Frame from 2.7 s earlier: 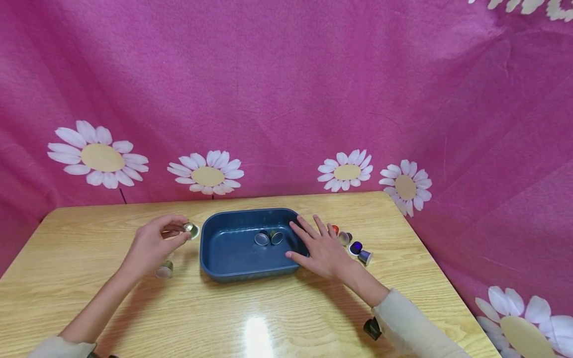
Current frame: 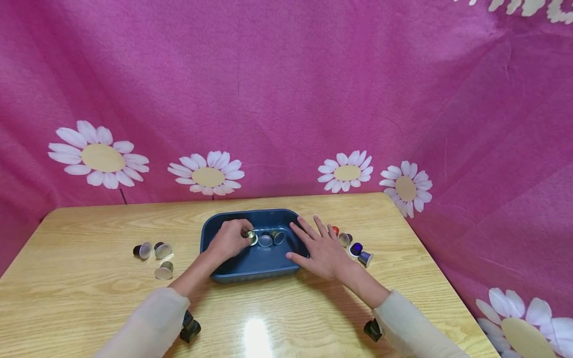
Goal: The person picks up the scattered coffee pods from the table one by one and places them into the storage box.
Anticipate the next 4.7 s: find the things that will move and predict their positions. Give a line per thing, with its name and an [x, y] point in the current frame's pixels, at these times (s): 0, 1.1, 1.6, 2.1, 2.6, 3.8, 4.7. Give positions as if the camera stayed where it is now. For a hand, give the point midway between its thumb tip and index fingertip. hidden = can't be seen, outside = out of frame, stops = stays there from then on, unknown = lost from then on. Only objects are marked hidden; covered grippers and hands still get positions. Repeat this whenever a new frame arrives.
left hand: [258, 233] [260, 235] [256, 228] [242, 224] [212, 218] [155, 245] [156, 246]

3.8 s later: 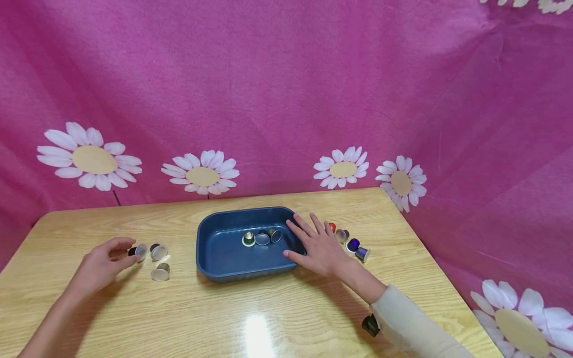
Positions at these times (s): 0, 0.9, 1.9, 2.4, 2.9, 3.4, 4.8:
black coffee pod: [138, 253] [137, 252] [161, 231] [193, 224] [219, 224] [228, 230] [240, 236]
left hand: [150, 247] [151, 248] [172, 227] [204, 222] [227, 223] [236, 228] [247, 234]

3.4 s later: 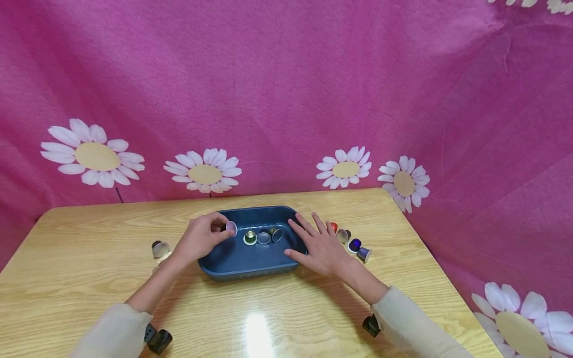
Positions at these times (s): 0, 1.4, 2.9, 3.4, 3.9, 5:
black coffee pod: [230, 229] [241, 235] [243, 241] stops
left hand: [238, 226] [249, 232] [251, 231] [244, 221] [217, 213] [167, 240]

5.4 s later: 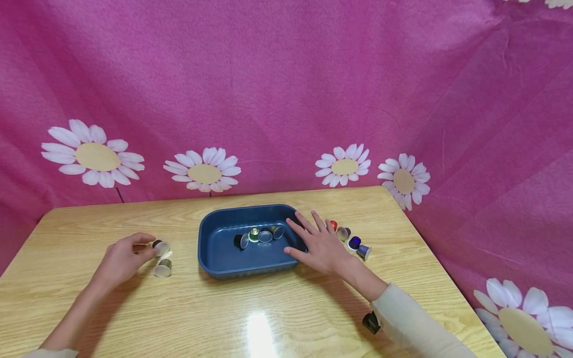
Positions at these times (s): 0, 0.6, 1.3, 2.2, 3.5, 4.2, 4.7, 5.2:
dark brown coffee pod: [160, 248] [161, 248] [162, 247] [182, 228] [222, 229] [225, 233] [228, 237] [229, 239]
left hand: [167, 243] [170, 245] [172, 243] [190, 225] [228, 224] [233, 227] [236, 230] [237, 232]

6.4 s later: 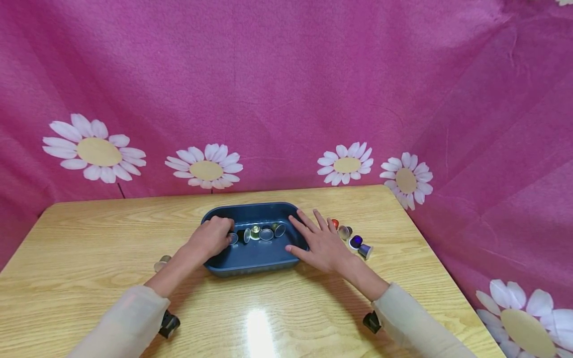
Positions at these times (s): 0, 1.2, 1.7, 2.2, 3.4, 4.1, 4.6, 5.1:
olive gold coffee pod: [162, 264] [162, 264] [162, 264] [165, 262] [169, 252] [182, 222] [207, 224] [239, 234]
left hand: [238, 233] [208, 216] [186, 242] [183, 256] [180, 246] [192, 219] [214, 220] [245, 231]

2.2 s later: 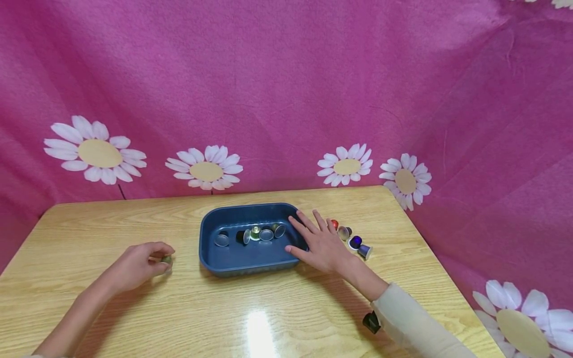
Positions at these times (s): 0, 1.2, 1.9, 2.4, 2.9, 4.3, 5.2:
olive gold coffee pod: [166, 263] [170, 253] [183, 222] [207, 225] [239, 235] [273, 245] [276, 248]
left hand: [183, 257] [180, 247] [192, 220] [214, 221] [245, 231] [281, 241] [284, 242]

